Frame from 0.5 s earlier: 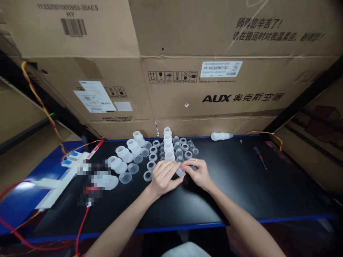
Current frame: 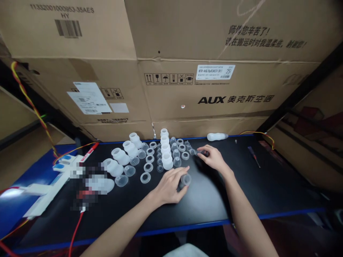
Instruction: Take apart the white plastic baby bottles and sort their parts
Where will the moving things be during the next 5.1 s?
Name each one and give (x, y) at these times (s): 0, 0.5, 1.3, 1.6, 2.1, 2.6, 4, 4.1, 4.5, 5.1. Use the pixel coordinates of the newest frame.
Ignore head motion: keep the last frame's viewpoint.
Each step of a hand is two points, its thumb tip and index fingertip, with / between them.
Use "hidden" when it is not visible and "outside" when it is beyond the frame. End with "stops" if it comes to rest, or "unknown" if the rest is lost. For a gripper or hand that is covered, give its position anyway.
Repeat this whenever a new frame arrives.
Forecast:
white plastic baby bottle: (216, 136) (216, 136) (216, 136) (216, 136) (215, 136) (209, 142) (197, 185) (194, 183) (193, 179) (194, 177)
translucent screw ring: (186, 179) (187, 169) (186, 163) (185, 160) stops
clear dome bottle cap: (226, 136) (226, 136) (226, 136) (226, 136) hidden hidden (192, 160) (184, 171) (179, 168) (179, 168)
clear silicone nipple: hidden hidden hidden hidden hidden hidden (204, 169) (202, 166) (201, 164) (199, 161)
left hand: (186, 186)/(190, 173) (186, 174)/(186, 165) (186, 169)/(188, 165) (184, 167)/(186, 160) (187, 170)/(189, 166) (187, 170)/(188, 167) (196, 196)/(203, 190) (194, 192)/(201, 186) (195, 186)/(199, 182) (196, 184)/(198, 181)
right hand: (198, 154)/(197, 150) (196, 154)/(196, 152) (193, 154)/(192, 147) (193, 152)/(192, 147) (213, 141)/(213, 133) (218, 147)/(214, 136) (194, 162)/(190, 155) (187, 174)/(182, 164) (196, 155)/(192, 158) (198, 162)/(197, 162)

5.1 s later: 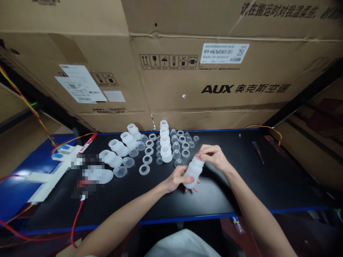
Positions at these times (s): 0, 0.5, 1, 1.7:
clear silicone nipple: (200, 156) (207, 140) (196, 148) (195, 149)
left hand: (195, 180)/(197, 175) (199, 182)/(200, 174) (200, 186)/(200, 178) (200, 178)/(200, 177)
right hand: (198, 158)/(197, 157) (206, 139)/(203, 138) (196, 148)/(196, 143) (204, 172)/(203, 163)

